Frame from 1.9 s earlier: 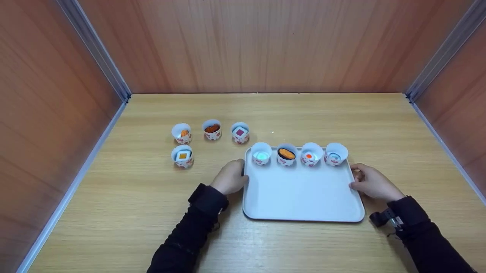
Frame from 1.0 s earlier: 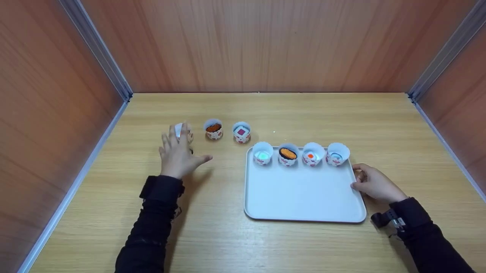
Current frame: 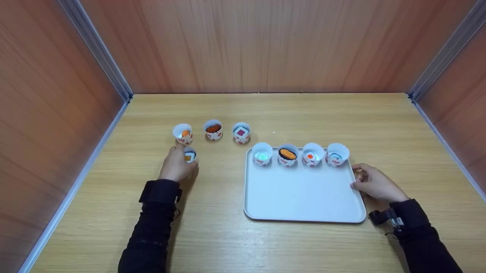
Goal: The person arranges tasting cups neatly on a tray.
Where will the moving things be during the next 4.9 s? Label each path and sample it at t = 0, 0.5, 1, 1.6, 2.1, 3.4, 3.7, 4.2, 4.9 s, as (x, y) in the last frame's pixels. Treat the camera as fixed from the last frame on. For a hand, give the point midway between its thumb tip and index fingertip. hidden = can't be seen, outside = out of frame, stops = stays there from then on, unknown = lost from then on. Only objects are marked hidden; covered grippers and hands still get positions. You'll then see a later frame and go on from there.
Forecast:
paper cup with yellow-centered square sushi: (188, 157) (208, 159) (252, 175) (265, 190) stops
left hand: (186, 153) (209, 157) (252, 173) (266, 189) (267, 189) (194, 132) (192, 135) (189, 134) unknown

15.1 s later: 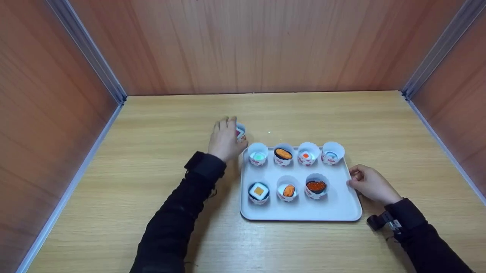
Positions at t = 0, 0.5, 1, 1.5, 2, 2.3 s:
paper cup with magenta-centered square sushi: (239, 133) (239, 133) (237, 136) (230, 145) (236, 146) hidden
left hand: (237, 130) (242, 131) (237, 136) (229, 148) (237, 149) unknown
right hand: (345, 178) (345, 178) (345, 178) (344, 178) (340, 161) unknown

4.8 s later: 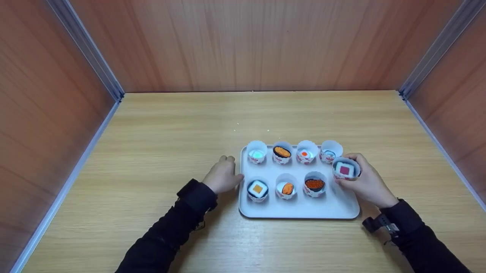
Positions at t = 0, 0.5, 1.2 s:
paper cup with magenta-centered square sushi: (345, 169) (339, 180) hidden
right hand: (336, 169) (330, 179) unknown

